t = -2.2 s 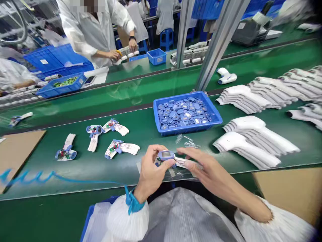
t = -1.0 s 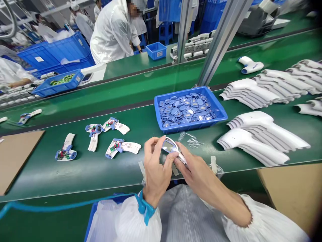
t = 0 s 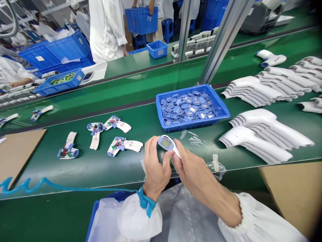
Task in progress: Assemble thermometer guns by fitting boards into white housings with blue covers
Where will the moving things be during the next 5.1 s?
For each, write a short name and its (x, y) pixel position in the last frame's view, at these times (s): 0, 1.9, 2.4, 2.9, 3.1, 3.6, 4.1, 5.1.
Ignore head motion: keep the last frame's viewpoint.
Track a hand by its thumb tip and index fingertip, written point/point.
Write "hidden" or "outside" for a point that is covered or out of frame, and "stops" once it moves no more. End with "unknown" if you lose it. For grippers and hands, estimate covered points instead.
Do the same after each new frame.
thermometer body with circuit board: (169, 145) (161, 142) (174, 153) (171, 152) (168, 146) (180, 148) (189, 140) (174, 145)
white housing shell: (249, 141) (249, 141) (226, 147) (202, 153) (182, 155) (177, 158) (150, 157) (138, 147)
left hand: (168, 149)/(163, 140) (157, 137)/(158, 141) (173, 150)/(171, 148) (170, 146)/(173, 148) (172, 152)/(173, 146) (179, 160)/(170, 142) (141, 135)/(143, 142) (173, 146)/(172, 132)
right hand: (176, 155)/(173, 140) (194, 141)/(194, 141) unknown

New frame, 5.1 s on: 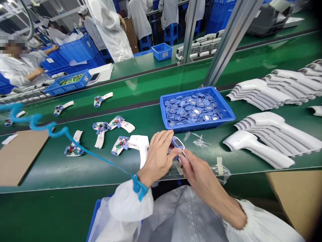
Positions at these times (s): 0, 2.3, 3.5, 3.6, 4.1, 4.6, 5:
thermometer body with circuit board: (178, 145) (194, 149) hidden hidden hidden (155, 142) (160, 136)
white housing shell: (141, 146) (198, 141) (173, 168) (171, 167) (161, 163) (157, 144) (160, 140)
thermometer body with circuit board: (102, 99) (129, 88) (129, 128) stops
left hand: (176, 147)/(175, 132) (129, 89)/(124, 89) (183, 171)/(183, 167) (176, 168)/(177, 161) (169, 165)/(163, 160) (151, 150)/(150, 147) (161, 146)/(160, 142)
right hand: (183, 156)/(179, 161) (198, 139)/(198, 135) (170, 144)/(179, 164) (167, 142)/(177, 164) (155, 136)/(163, 152) (171, 108)/(170, 110) (167, 134)/(160, 132)

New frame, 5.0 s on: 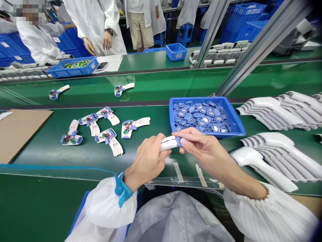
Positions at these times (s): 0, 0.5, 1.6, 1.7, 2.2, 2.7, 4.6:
thermometer body with circuit board: (169, 141) (171, 140) (169, 166) (170, 163) (136, 81) (169, 91) (169, 91)
white housing shell: (169, 145) (171, 141) (170, 166) (171, 163) (136, 79) (169, 89) (169, 89)
thermometer body with circuit board: (123, 89) (123, 89) (123, 89) (123, 89) (123, 89) (160, 66) (181, 153)
white housing shell: (257, 162) (257, 162) (257, 162) (257, 162) (257, 162) (257, 162) (208, 164)
left hand: (167, 150)/(166, 146) (173, 145)/(170, 146) (155, 134)/(157, 150) (155, 133)/(158, 149) (123, 84)/(122, 93) (160, 78)/(159, 80) (176, 143)/(184, 151)
right hand: (179, 141)/(171, 137) (177, 140)/(172, 135) (170, 169)/(171, 168) (168, 168)/(172, 169) (201, 145)/(197, 134) (208, 144)/(204, 136) (216, 170)/(215, 160)

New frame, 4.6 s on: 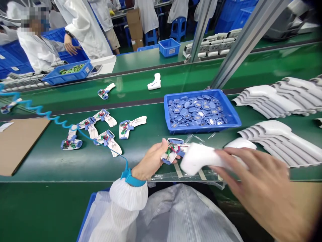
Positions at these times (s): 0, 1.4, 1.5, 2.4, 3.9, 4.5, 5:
thermometer body with circuit board: (175, 149) (166, 171) (164, 167) (148, 141) (158, 150) (157, 148) (157, 88)
thermometer body with circuit board: (106, 91) (106, 91) (106, 91) (106, 91) (106, 91) (106, 91) (167, 77)
white housing shell: (206, 158) (175, 164) (173, 162) (152, 143) (159, 148) (158, 147) (157, 87)
left hand: (170, 139)/(181, 147) (183, 167)/(181, 161) (180, 166)/(177, 161) (149, 146)/(147, 143) (152, 143)/(153, 148) (155, 127)/(151, 140) (109, 86)/(110, 93)
right hand: (212, 163)/(210, 154) (166, 138)/(177, 157) (166, 139)/(175, 158) unknown

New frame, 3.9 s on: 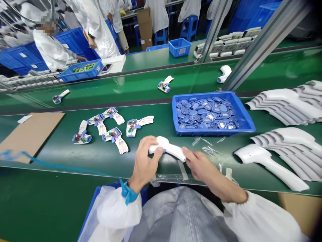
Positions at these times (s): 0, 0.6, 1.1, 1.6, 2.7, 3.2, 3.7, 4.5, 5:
thermometer body with circuit board: (167, 149) (166, 146) (170, 87) stops
thermometer body with circuit board: (165, 84) (165, 84) (178, 77) (163, 120) (175, 144) (178, 149) (175, 148) (163, 159) (161, 161)
white housing shell: (168, 147) (167, 145) (170, 85) stops
white housing shell: (265, 159) (265, 159) (265, 159) (265, 159) (265, 159) hidden hidden (160, 160) (156, 162)
left hand: (159, 141)/(159, 147) (162, 126)/(157, 139) (119, 83)/(119, 91) (168, 112)/(162, 118) (179, 148)/(170, 145) (178, 148)/(176, 146) (172, 144)/(175, 142) (178, 160)/(175, 153) (172, 163)/(165, 160)
right hand: (181, 148)/(184, 162) (168, 153)/(171, 156) (176, 77)/(181, 82) (168, 137)/(171, 132) (204, 150)/(205, 154) unknown

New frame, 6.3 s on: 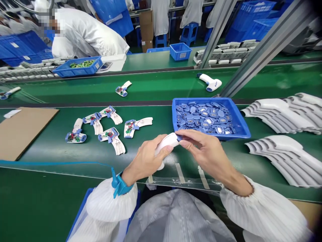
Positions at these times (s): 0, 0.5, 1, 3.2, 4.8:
thermometer body with circuit board: (168, 143) (175, 158) (171, 168) (149, 76) (149, 76)
thermometer body with circuit board: (123, 89) (123, 89) (123, 89) (164, 75) (187, 162)
white housing shell: (168, 145) (175, 159) (173, 166) (149, 75) (149, 75)
white housing shell: (294, 145) (294, 145) (294, 145) (294, 145) (233, 157)
small blue cover: (180, 138) (193, 162) hidden hidden hidden
left hand: (172, 146)/(173, 142) (164, 141)/(161, 154) (153, 153)/(158, 161) (167, 78)/(165, 78) (181, 150)/(183, 154)
right hand: (180, 141)/(174, 134) (183, 162)/(181, 157) (182, 157)/(178, 166) (217, 160)/(212, 155) (241, 170)/(241, 156)

